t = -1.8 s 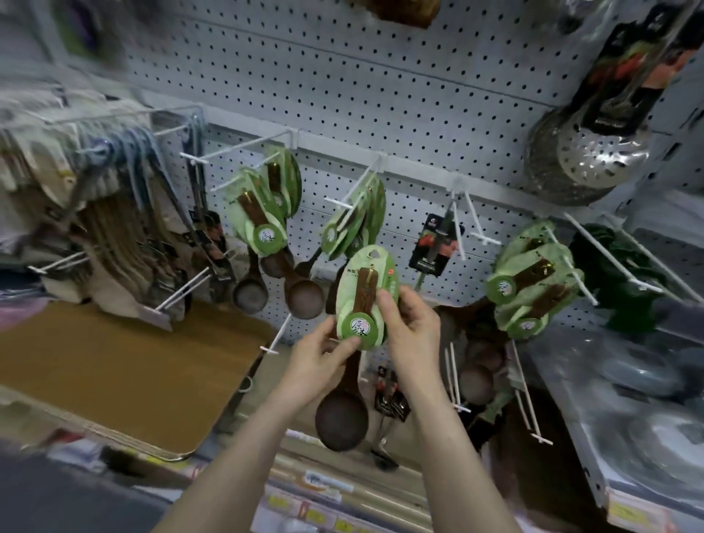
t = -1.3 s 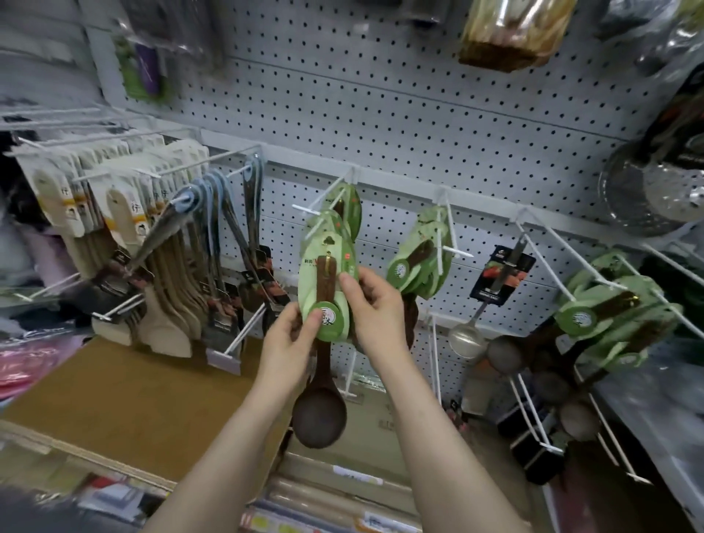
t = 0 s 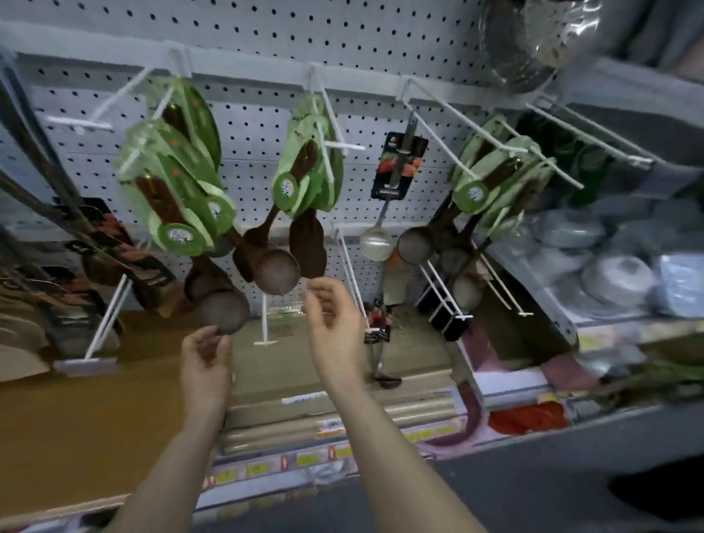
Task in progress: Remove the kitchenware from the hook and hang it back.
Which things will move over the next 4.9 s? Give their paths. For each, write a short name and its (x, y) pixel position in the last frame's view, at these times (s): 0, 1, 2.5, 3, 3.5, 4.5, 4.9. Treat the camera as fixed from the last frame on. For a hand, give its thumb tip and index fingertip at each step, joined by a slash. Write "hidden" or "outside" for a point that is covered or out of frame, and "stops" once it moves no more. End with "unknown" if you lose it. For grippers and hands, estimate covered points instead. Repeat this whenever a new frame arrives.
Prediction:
steel ladle with black card: (380, 343) (380, 343) (389, 393) (418, 421) (458, 368) (451, 259) (460, 217)
steel ladle with black card: (371, 343) (371, 343) (378, 394) (392, 416) (411, 361) (378, 305) (401, 308)
left hand: (226, 337)/(215, 328) (368, 354)/(360, 349) (385, 412)/(393, 412) (401, 437)/(415, 438) (425, 377)/(430, 373) (383, 315)/(392, 314) (404, 321)/(412, 319)
right hand: (310, 296)/(308, 288) (411, 351)/(406, 342) (411, 366)/(415, 357) (431, 358)/(429, 361) (469, 288)/(464, 291) (438, 202)/(442, 211) (463, 211)/(453, 217)

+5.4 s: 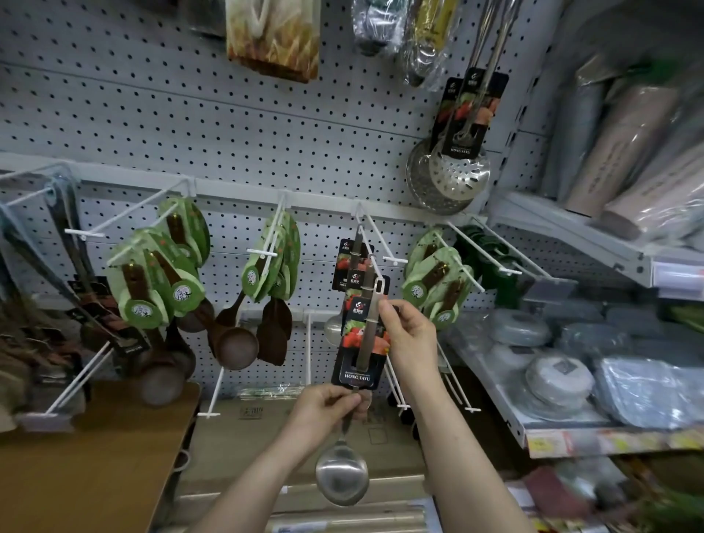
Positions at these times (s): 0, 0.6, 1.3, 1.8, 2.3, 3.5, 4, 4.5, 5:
steel ladle with black card: (354, 390) (357, 363) (351, 344) (331, 346) (324, 320) (325, 313) stops
left hand: (357, 399)/(366, 398) (353, 386)/(358, 368) (347, 377)/(347, 351) (326, 355)/(328, 343) (316, 333)/(326, 330) (332, 376)/(339, 363) (350, 428)/(362, 416) outside outside
right hand: (383, 305)/(372, 309) (380, 292)/(371, 296) (376, 279)/(368, 287) (368, 278)/(362, 278) (362, 265)/(364, 264) (370, 349)/(364, 353) (393, 417)/(383, 409) (511, 526)/(494, 514) outside

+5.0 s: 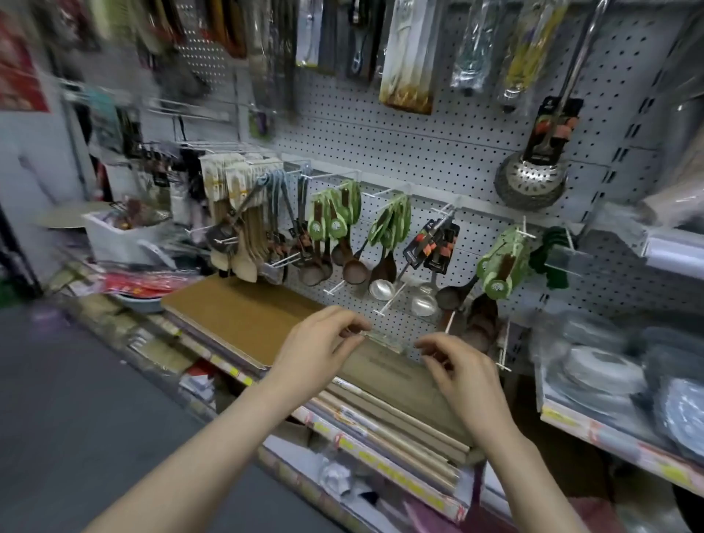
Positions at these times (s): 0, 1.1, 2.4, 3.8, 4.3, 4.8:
small wooden ladle with green card: (482, 270) (482, 270) (482, 270) (486, 282) (490, 287) (498, 293)
left hand: (363, 336)/(371, 328) (407, 325)/(412, 312) (497, 262)/(501, 251) (475, 287)/(480, 282) (482, 295)/(477, 292) (489, 299)/(493, 291)
right hand: (423, 361)/(414, 347) (439, 339)/(431, 323) (520, 272)/(532, 261) (485, 291)/(493, 286) (487, 300)/(491, 294) (487, 298)/(494, 296)

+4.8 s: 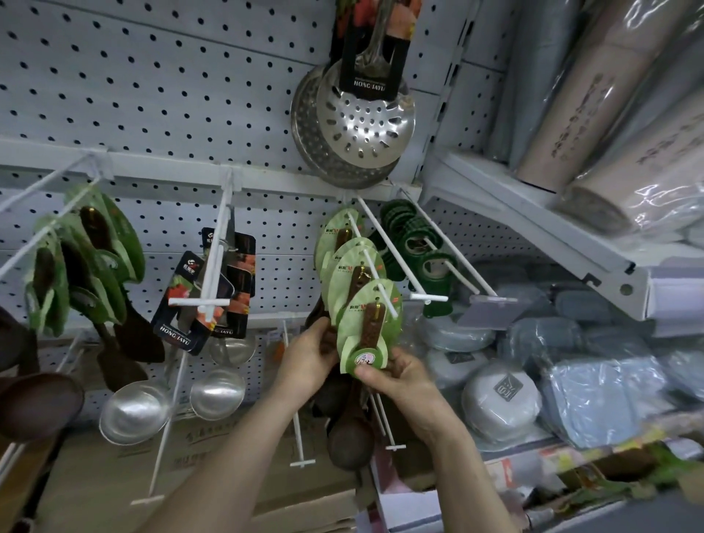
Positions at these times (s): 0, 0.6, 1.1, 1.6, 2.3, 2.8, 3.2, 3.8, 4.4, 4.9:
steel ladle with black card: (174, 343) (174, 343) (174, 343) (174, 343) (174, 343) (174, 343) (174, 343) (177, 343) (165, 385) (216, 367)
left hand: (343, 347)/(343, 327) (337, 267)/(341, 240) (349, 232)/(346, 234) (351, 236)/(351, 231) (339, 268)/(350, 242) (311, 314)/(317, 291) (248, 359)/(261, 340) (150, 367)/(149, 327) (156, 383)/(166, 363) (206, 323)/(205, 292)
right hand: (354, 374)/(355, 351) (396, 262)/(369, 255) (380, 265)/(362, 259) (380, 267)/(367, 258) (391, 266)/(375, 243) (395, 308)/(381, 293) (357, 367)/(362, 353) (202, 363)/(210, 344) (197, 345)/(186, 339) (238, 343)/(229, 334)

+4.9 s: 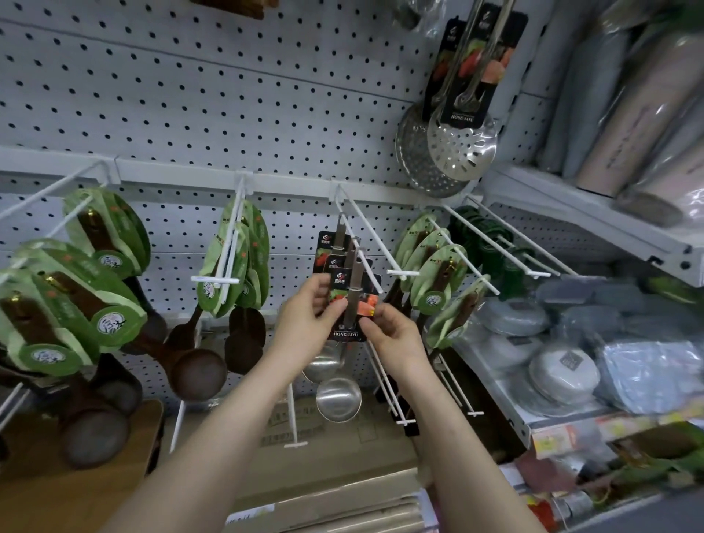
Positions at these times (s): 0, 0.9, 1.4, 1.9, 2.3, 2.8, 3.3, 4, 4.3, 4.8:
large wooden ladle with green card: (53, 363) (53, 363) (53, 363) (53, 363) (53, 363) (53, 363) (53, 363) (66, 364) (75, 369) (25, 393)
steel ladle with black card: (334, 313) (338, 295) (336, 294) (332, 304) stops
large wooden ladle with green card: (119, 329) (119, 329) (119, 329) (119, 329) (119, 329) (119, 329) (119, 329) (128, 330) (127, 341) (97, 374)
left hand: (346, 302)/(340, 279) (330, 269)/(337, 245) (327, 264)/(338, 249) (314, 275)/(315, 258) (289, 328)/(296, 314) (193, 347)/(201, 326) (169, 379)/(174, 359) (88, 390)/(58, 367) (101, 386)/(86, 366) (60, 417)/(47, 406)
right hand: (362, 320)/(355, 313) (397, 248)/(368, 255) (383, 242)/(355, 253) (387, 265)/(369, 277) (391, 307)/(382, 308) (277, 346)/(272, 343) (200, 351)/(193, 335) (140, 351)/(143, 333) (138, 366)/(146, 348) (106, 402)/(109, 401)

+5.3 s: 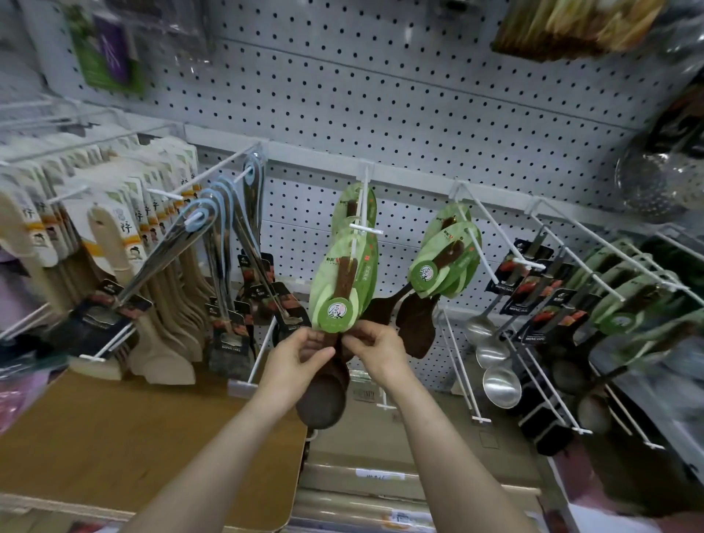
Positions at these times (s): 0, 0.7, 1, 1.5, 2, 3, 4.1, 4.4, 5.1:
large wooden ladle with green card: (334, 327) (341, 307) stops
large wooden ladle with green card: (352, 319) (356, 288) stops
wooden spatula with green card: (422, 277) (422, 277) (423, 278) (417, 281) (427, 298) (441, 310) (449, 311) stops
left hand: (332, 353)/(329, 342) (365, 326)/(389, 319) (414, 314)/(418, 282) (414, 287)/(412, 266) (420, 289)/(421, 285) (434, 303)/(437, 294) (440, 262)/(445, 255) (436, 242)/(440, 227) (451, 255)/(450, 234)
right hand: (345, 338)/(338, 330) (429, 287)/(439, 279) (452, 283)/(462, 276) (458, 275)/(452, 273) (469, 275)/(460, 274) (473, 280)/(465, 278) (505, 270)/(481, 266) (488, 242)/(473, 238) (493, 259)/(472, 269)

